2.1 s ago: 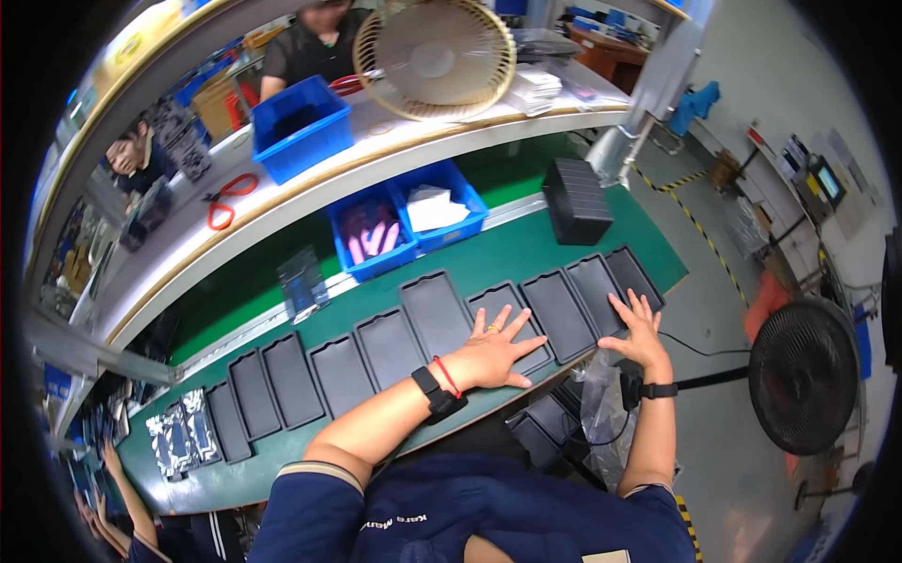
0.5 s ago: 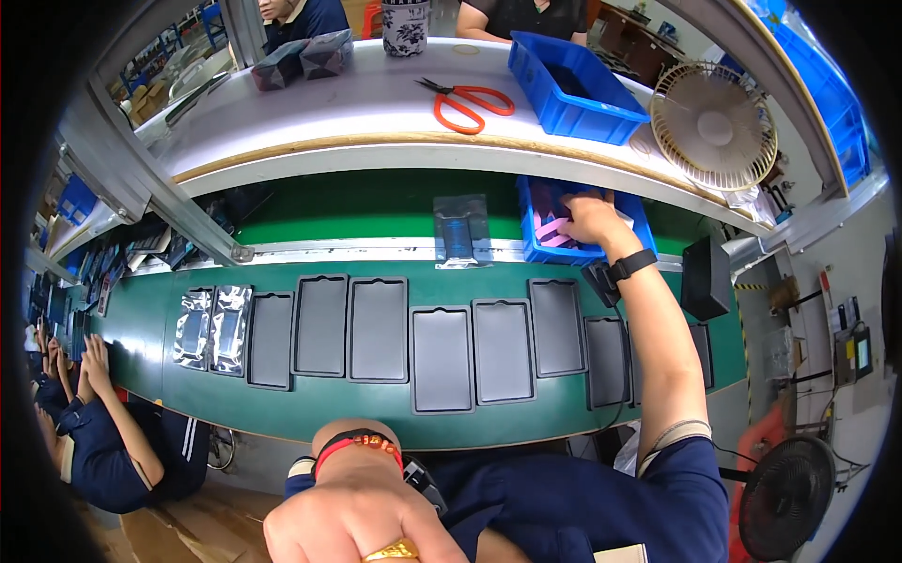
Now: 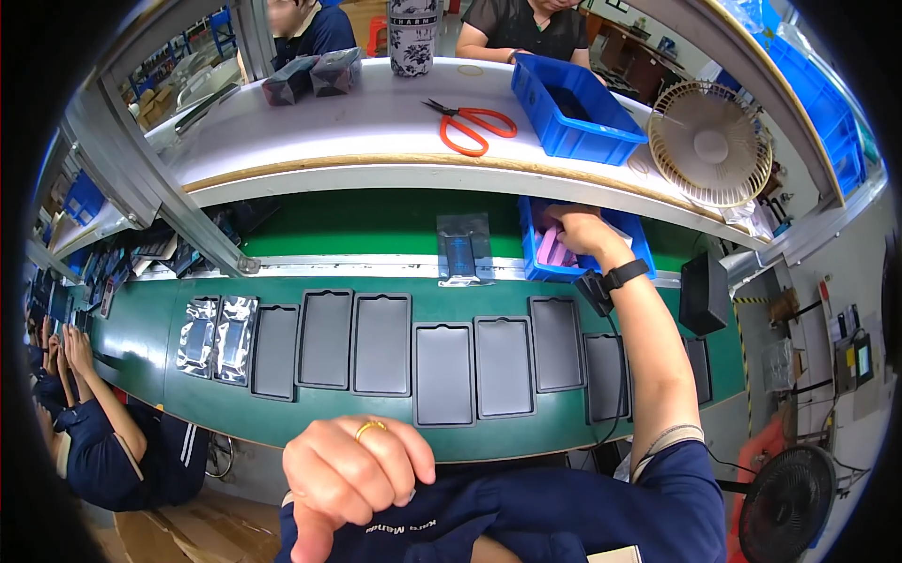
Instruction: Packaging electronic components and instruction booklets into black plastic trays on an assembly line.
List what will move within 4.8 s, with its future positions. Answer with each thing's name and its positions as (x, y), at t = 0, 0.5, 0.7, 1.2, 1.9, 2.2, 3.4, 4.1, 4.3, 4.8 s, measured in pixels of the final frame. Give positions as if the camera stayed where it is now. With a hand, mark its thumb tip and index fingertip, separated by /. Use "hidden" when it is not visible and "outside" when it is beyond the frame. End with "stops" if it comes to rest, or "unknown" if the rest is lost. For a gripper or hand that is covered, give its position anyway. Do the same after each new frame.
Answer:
stack of pink adhesive sheets: (554, 246) (549, 245) (550, 243) (481, 312) (275, 408) (270, 394) (373, 357) (455, 350) (416, 334) (503, 346)
pink adhesive sheet: hidden hidden hidden hidden hidden (300, 374) (326, 346) stops
pink adhesive sheet: hidden hidden hidden hidden hidden hidden hidden (517, 340) (497, 368) (497, 368)
left hand: outside/(367, 528) (322, 489)/(370, 472) (350, 459)/(377, 455) (455, 316)/(497, 319) (295, 411)/(291, 393) (281, 396)/(286, 381) (390, 365)/(389, 345) (466, 361)/(469, 345) (425, 342)/(427, 330) (515, 368)/(509, 346)
right hand: (563, 238)/(547, 217) (562, 242)/(546, 225) (555, 245)/(545, 226) (487, 286)/(488, 275) (280, 306)/(290, 297) (305, 351)/(308, 348) (428, 356)/(447, 356) (520, 338)/(535, 330) (510, 359)/(523, 347) (518, 360)/(525, 361)

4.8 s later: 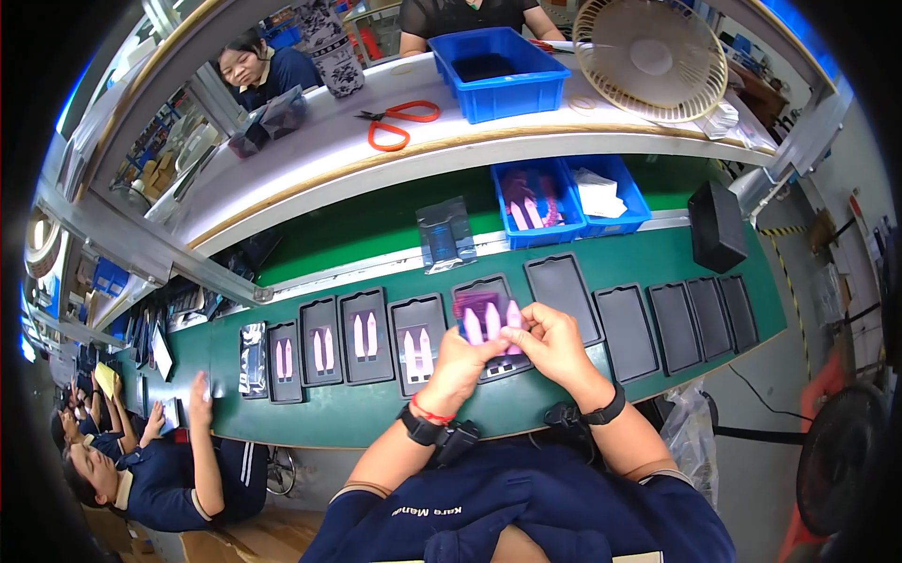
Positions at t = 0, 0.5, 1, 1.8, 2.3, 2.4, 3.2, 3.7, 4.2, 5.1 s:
stack of pink adhesive sheets: (483, 321) (535, 311) (590, 318) (616, 316) (618, 313) (590, 287) (540, 207) stops
stack of white booklets: (599, 194) (599, 194) (599, 194) (599, 194) (599, 194) (599, 194) (599, 194) (592, 195) (599, 198) (400, 328)
pink adhesive sheet: hidden (562, 315) (616, 330) stops
pink adhesive sheet: hidden hidden hidden (705, 311) (686, 317) stops
pink adhesive sheet: hidden hidden hidden hidden (677, 315) (718, 306) (722, 315) stops
left hand: (506, 340)/(499, 320) (554, 325)/(551, 306) (607, 341)/(607, 323) (627, 332)/(629, 324) (629, 327)/(631, 318) (602, 301)/(600, 292) (549, 210)/(523, 200) (523, 282)/(519, 261) (509, 317)/(510, 305) (394, 322)/(413, 310)
right hand: (509, 332)/(518, 332) (563, 321)/(569, 319) (612, 335)/(618, 333) (717, 307)/(718, 306) (686, 311)/(686, 308) (727, 297)/(725, 295) (691, 266)/(706, 256) (580, 198)/(601, 177) (602, 198)/(611, 184) (442, 309)/(440, 298)

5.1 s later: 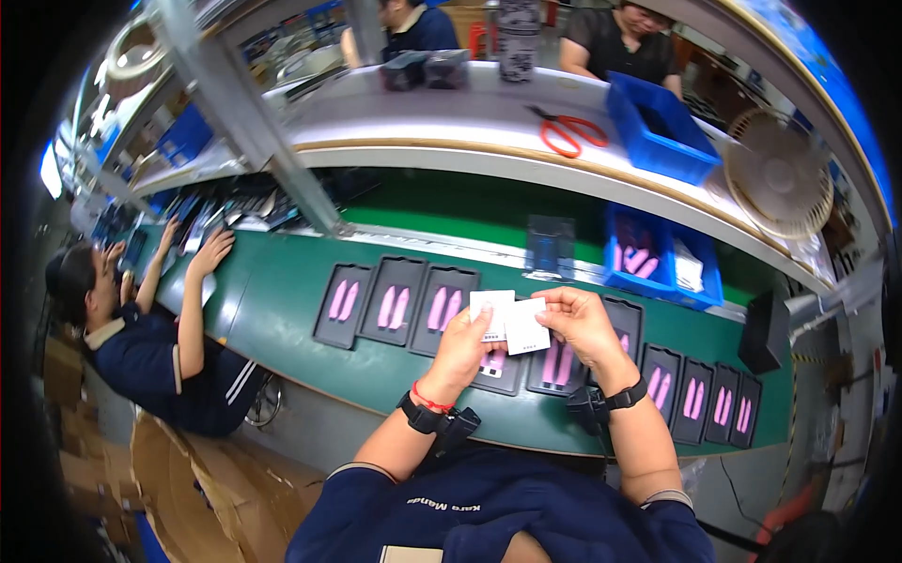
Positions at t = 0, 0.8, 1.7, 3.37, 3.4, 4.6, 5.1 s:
stack of white booklets: (492, 315) (335, 350) (377, 339) (418, 334) (419, 334) (451, 331) (493, 337)
white booklet: (526, 325) (359, 308) (342, 308) stops
white booklet: hidden hidden hidden hidden hidden (490, 342) (500, 358)
left hand: (486, 307)/(505, 304) (340, 343)/(347, 336) (379, 343)/(375, 332) (417, 336)/(415, 313) (418, 335)/(415, 312) (453, 337)/(453, 318) (488, 335)/(490, 322)
right hand: (536, 314)/(536, 303) (361, 292)/(367, 289) (390, 328)/(392, 312) (441, 334)/(434, 315) (442, 334)/(436, 316) (497, 341)/(503, 327) (548, 339)/(552, 322)

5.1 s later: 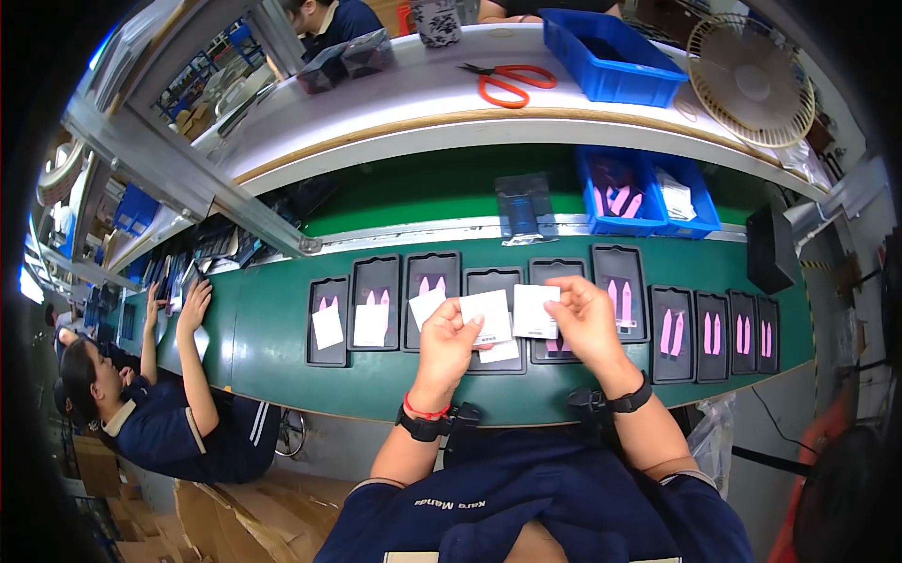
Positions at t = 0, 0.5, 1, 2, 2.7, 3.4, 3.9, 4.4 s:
stack of white booklets: (485, 318) (601, 293) (581, 297) stops
small stack of white booklets: (675, 197) (675, 197) (668, 197) (653, 302) (647, 314) (658, 317) (664, 317) (667, 312)
white booklet: (536, 311) (523, 315) (512, 319) stops
white booklet: hidden hidden hidden hidden hidden (703, 334) (692, 337) (681, 341)
white booklet: hidden hidden hidden hidden hidden hidden (684, 337) (737, 336)
left hand: (481, 317)/(480, 302) (586, 322)/(580, 283) (600, 372)/(610, 333) (648, 310)/(656, 290) (651, 324)/(651, 303) (660, 324)/(658, 307) (674, 335)/(671, 314) (669, 325)/(666, 307)
right hand: (545, 305)/(544, 286) (615, 288)/(621, 292) (662, 197)/(686, 204) (666, 302)/(668, 298) (678, 328)/(685, 328) (721, 335)/(721, 336) (694, 345)/(696, 329) (744, 327)/(757, 326)

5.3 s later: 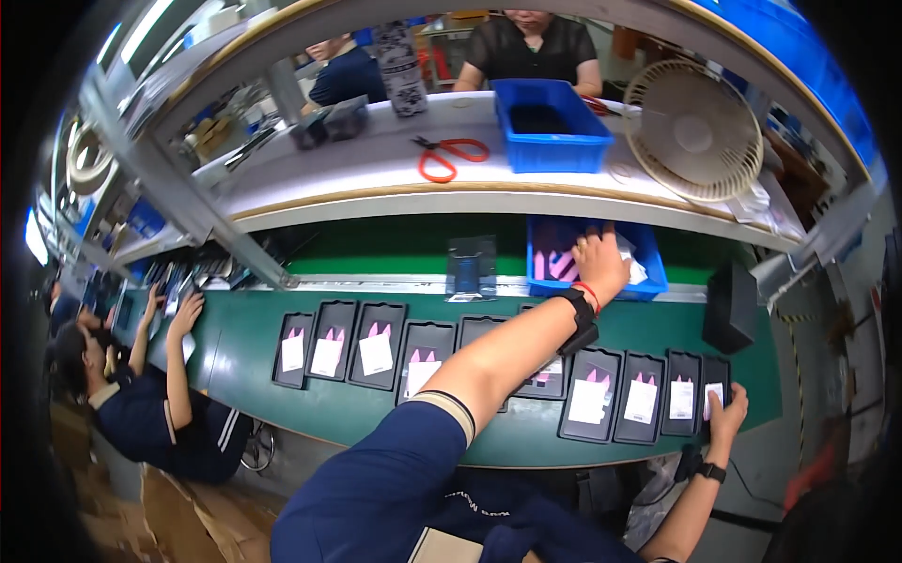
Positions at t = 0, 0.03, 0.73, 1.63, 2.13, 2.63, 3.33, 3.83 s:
component in anti-static bag: (471, 267) (471, 267) (489, 268) (482, 263) (284, 331) (274, 341) (267, 349) (267, 349)
black plastic tray: (715, 394) (712, 392) (702, 384) (691, 391) (691, 391) (691, 391) (697, 385) (682, 354)
left hand: (616, 261)/(603, 229) (615, 260)/(599, 225) (488, 313)/(491, 266) (472, 284)/(493, 271) (286, 357)/(285, 332) (286, 371)/(284, 357) (376, 419)/(366, 377) (387, 415)/(368, 378)
right hand: (711, 398)/(733, 384) (709, 397)/(730, 384) (704, 388)/(723, 375) (525, 474)/(509, 407) (539, 461)/(534, 408) (534, 460)/(535, 411) (641, 451)/(691, 398) (635, 413)/(674, 366)

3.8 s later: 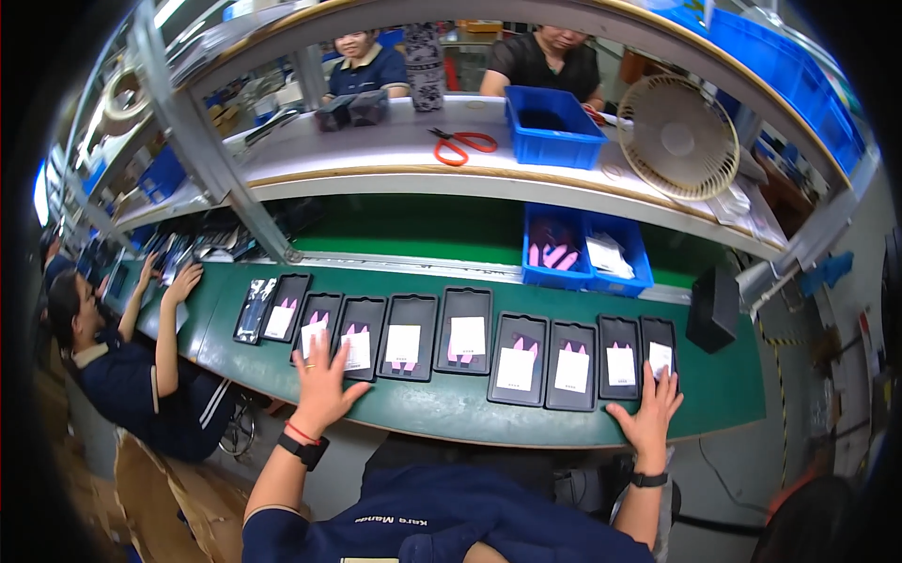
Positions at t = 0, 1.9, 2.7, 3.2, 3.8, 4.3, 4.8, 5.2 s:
component in anti-static bag: hidden hidden hidden hidden hidden (408, 220) (415, 227) (325, 234)
component in anti-static bag: hidden hidden hidden hidden hidden (445, 222) (445, 222) (425, 223)
left hand: (364, 386)/(350, 346) (321, 366)/(302, 353) (299, 362)/(290, 361) (298, 352)/(288, 354) (296, 356)/(288, 357) (371, 280)/(370, 264) (414, 251)/(427, 224) (312, 263)/(330, 246)

